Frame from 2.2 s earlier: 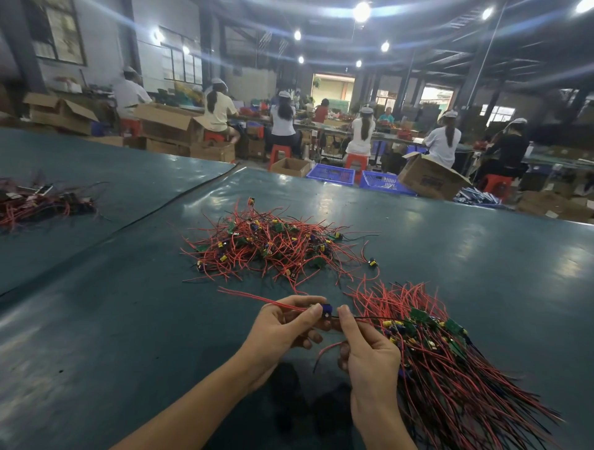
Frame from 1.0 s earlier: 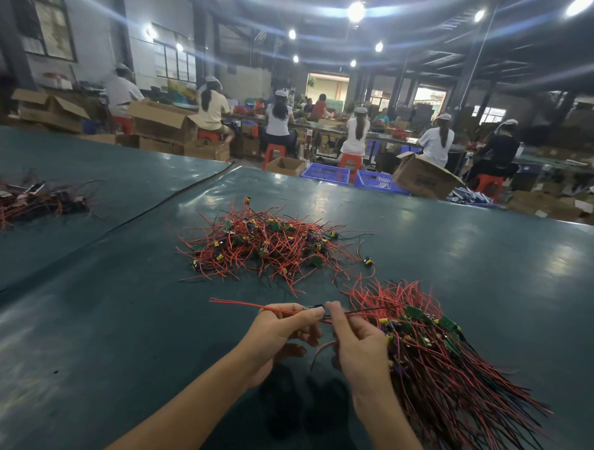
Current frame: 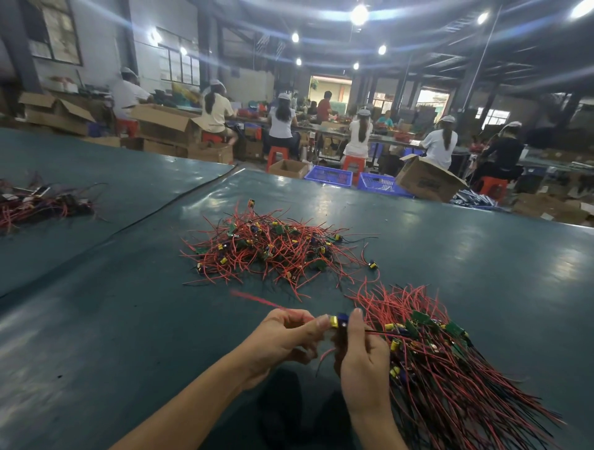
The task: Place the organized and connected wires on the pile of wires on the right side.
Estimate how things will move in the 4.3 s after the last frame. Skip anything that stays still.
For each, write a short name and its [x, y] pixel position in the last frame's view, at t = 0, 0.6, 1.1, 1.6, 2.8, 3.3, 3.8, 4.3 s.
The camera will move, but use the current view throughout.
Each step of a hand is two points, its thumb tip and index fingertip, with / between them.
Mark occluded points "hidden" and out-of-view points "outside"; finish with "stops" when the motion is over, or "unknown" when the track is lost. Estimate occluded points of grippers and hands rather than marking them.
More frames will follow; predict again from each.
small circuit board with red and black wires: hidden hidden hidden [242, 242] [321, 316] [327, 319] [330, 329] [352, 325]
left hand: [334, 320]/[323, 339] [255, 294]/[242, 271] [250, 260]/[237, 242] [253, 236]/[244, 216] [325, 328]/[326, 300] [326, 327]/[329, 322] [330, 334]/[329, 342] [349, 370]/[347, 356]
right hand: [354, 309]/[324, 347] [393, 319]/[390, 308] [371, 317]/[374, 303] [362, 316]/[362, 304] [349, 312]/[332, 307] [326, 329]/[333, 302] [338, 318]/[334, 321] [358, 313]/[347, 317]

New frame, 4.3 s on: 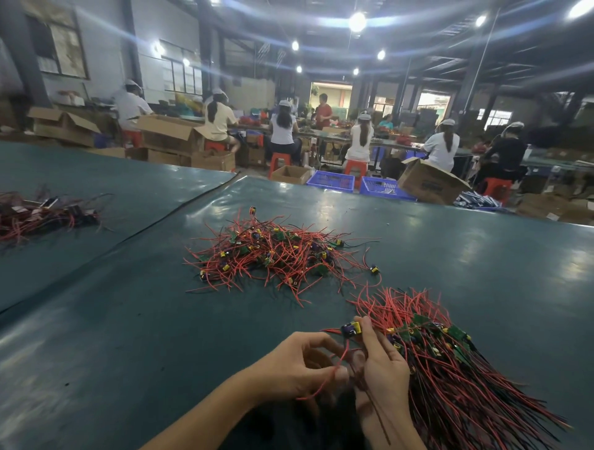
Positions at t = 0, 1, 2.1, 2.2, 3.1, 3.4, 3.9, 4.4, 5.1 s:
small circuit board with red and black wires: [352, 329] [331, 328] [317, 335] [319, 336] [303, 309] [297, 295] [289, 295] [324, 352] [325, 338]
left hand: [349, 375]/[348, 361] [331, 317]/[332, 346] [341, 323]/[333, 358] [340, 329]/[332, 363] [319, 309]/[324, 319] [300, 294]/[305, 301] [293, 285]/[292, 308] [338, 341]/[327, 366] [343, 331]/[330, 359]
right hand: [358, 317]/[347, 322] [342, 320]/[334, 322] [333, 318]/[317, 325] [342, 318]/[323, 326] [384, 313]/[369, 315] [382, 315]/[370, 313] [371, 311]/[351, 317] [325, 326]/[315, 338] [361, 308]/[343, 319]

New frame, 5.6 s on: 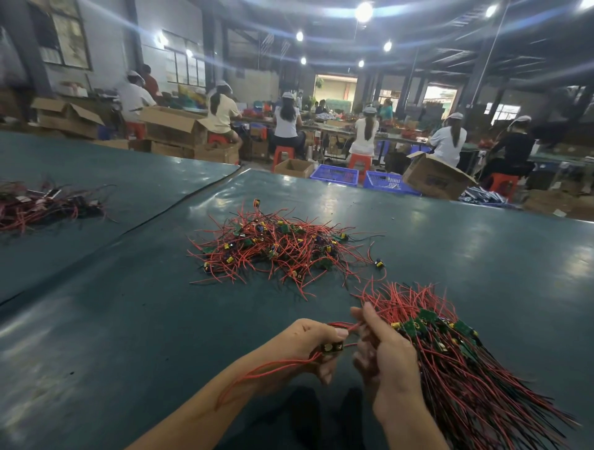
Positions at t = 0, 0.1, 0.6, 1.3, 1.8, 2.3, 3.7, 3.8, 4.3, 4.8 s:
small circuit board with red and black wires: [332, 347] [337, 352] [327, 328] [345, 321] hidden hidden hidden hidden hidden hidden
left hand: [350, 330]/[337, 359] [356, 338]/[337, 369] [336, 307]/[331, 342] [332, 304]/[337, 330] [295, 294]/[307, 307] [273, 285]/[264, 261] [234, 275]/[242, 274] [239, 280]/[246, 280] [250, 266]/[250, 259] [240, 266]/[247, 260]
right hand: [360, 306]/[345, 314] [393, 303]/[376, 308] [348, 308]/[337, 314] [346, 312]/[340, 324] [425, 320]/[388, 317] [409, 307]/[382, 292] [335, 319]/[326, 325] [334, 318]/[324, 327] [332, 323]/[327, 325] [328, 323]/[321, 326]

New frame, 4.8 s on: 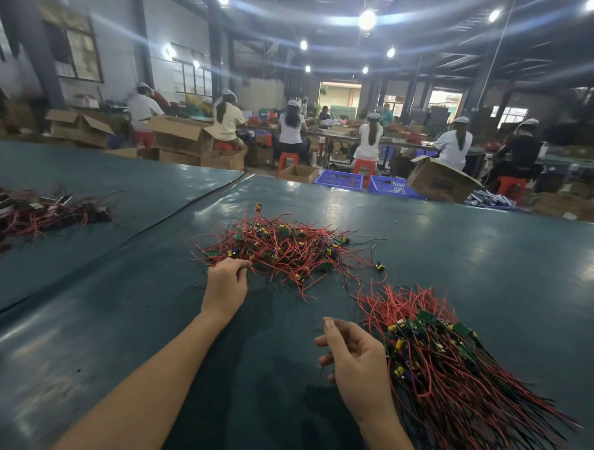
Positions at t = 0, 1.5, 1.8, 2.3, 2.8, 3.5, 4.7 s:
small circuit board with red and black wires: hidden [304, 310] [308, 306] [323, 312] [328, 319] [313, 313] [275, 285]
left hand: [242, 269]/[249, 262] [306, 288]/[317, 311] [306, 291]/[318, 291] [314, 302]/[325, 302] [334, 306]/[336, 328] [322, 298]/[323, 321] [281, 270]/[278, 302]
right hand: [325, 323]/[319, 325] [326, 326]/[326, 310] [330, 313]/[317, 323] [340, 313]/[337, 315] [333, 315]/[329, 318] [389, 305]/[394, 312] [364, 306]/[344, 310]

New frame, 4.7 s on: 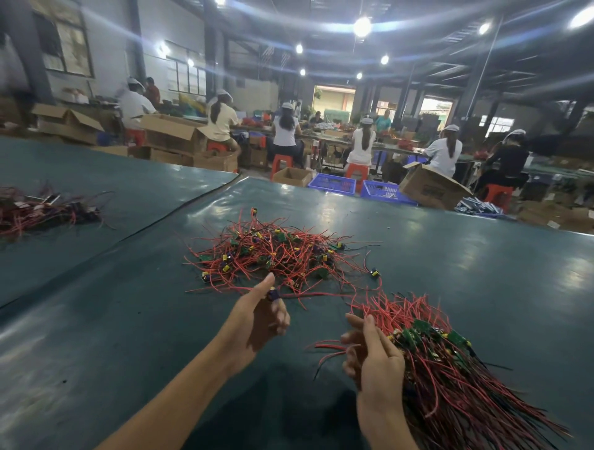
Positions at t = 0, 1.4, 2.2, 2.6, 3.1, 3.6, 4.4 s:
small circuit board with red and black wires: [273, 294] [309, 323] [311, 324] [314, 331] [334, 332] hidden hidden
small circuit board with red and black wires: [290, 281] [290, 281] [290, 281] [290, 281] [290, 281] [290, 281] [296, 292]
left hand: [280, 278]/[276, 311] [331, 312]/[334, 346] [331, 313]/[327, 347] [336, 324]/[325, 355] [332, 360]/[343, 349] [269, 306]/[267, 288] [288, 296]/[291, 293]
right hand: [361, 316]/[342, 320] [324, 325]/[312, 327] [326, 321]/[311, 329] [391, 313]/[376, 312] [318, 337]/[328, 324] [307, 348]/[313, 325] [318, 345]/[325, 327]

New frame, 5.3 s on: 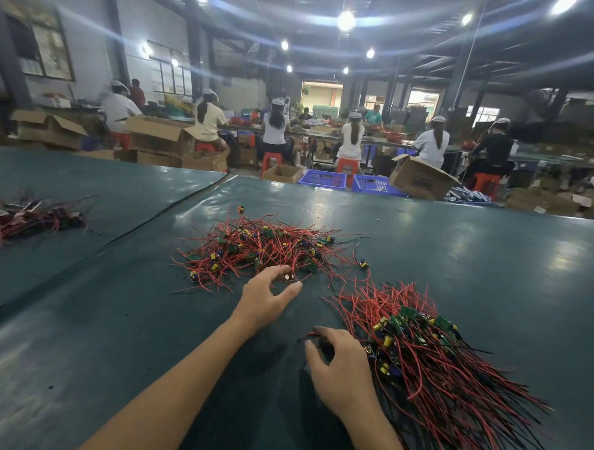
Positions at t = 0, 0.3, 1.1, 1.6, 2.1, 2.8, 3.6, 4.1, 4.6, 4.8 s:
small circuit board with red and black wires: [289, 276] [294, 300] [308, 324] [304, 328] [317, 340] [313, 342] [289, 301] [252, 291] [297, 344] [303, 342]
left hand: [299, 284]/[291, 268] [290, 299]/[296, 289] [300, 318]/[305, 317] [307, 312]/[319, 340] [327, 323]/[321, 357] [323, 329]/[317, 363] [291, 299]/[298, 306] [267, 284]/[264, 305] [316, 332]/[318, 350] [325, 333]/[324, 357]
right hand: [307, 336]/[310, 320] [312, 320]/[306, 322] [327, 319]/[324, 323] [315, 319]/[311, 326] [351, 307]/[348, 315] [331, 306]/[313, 315] [363, 303]/[345, 308] [360, 303]/[324, 313] [307, 320]/[295, 330] [315, 319]/[304, 331]

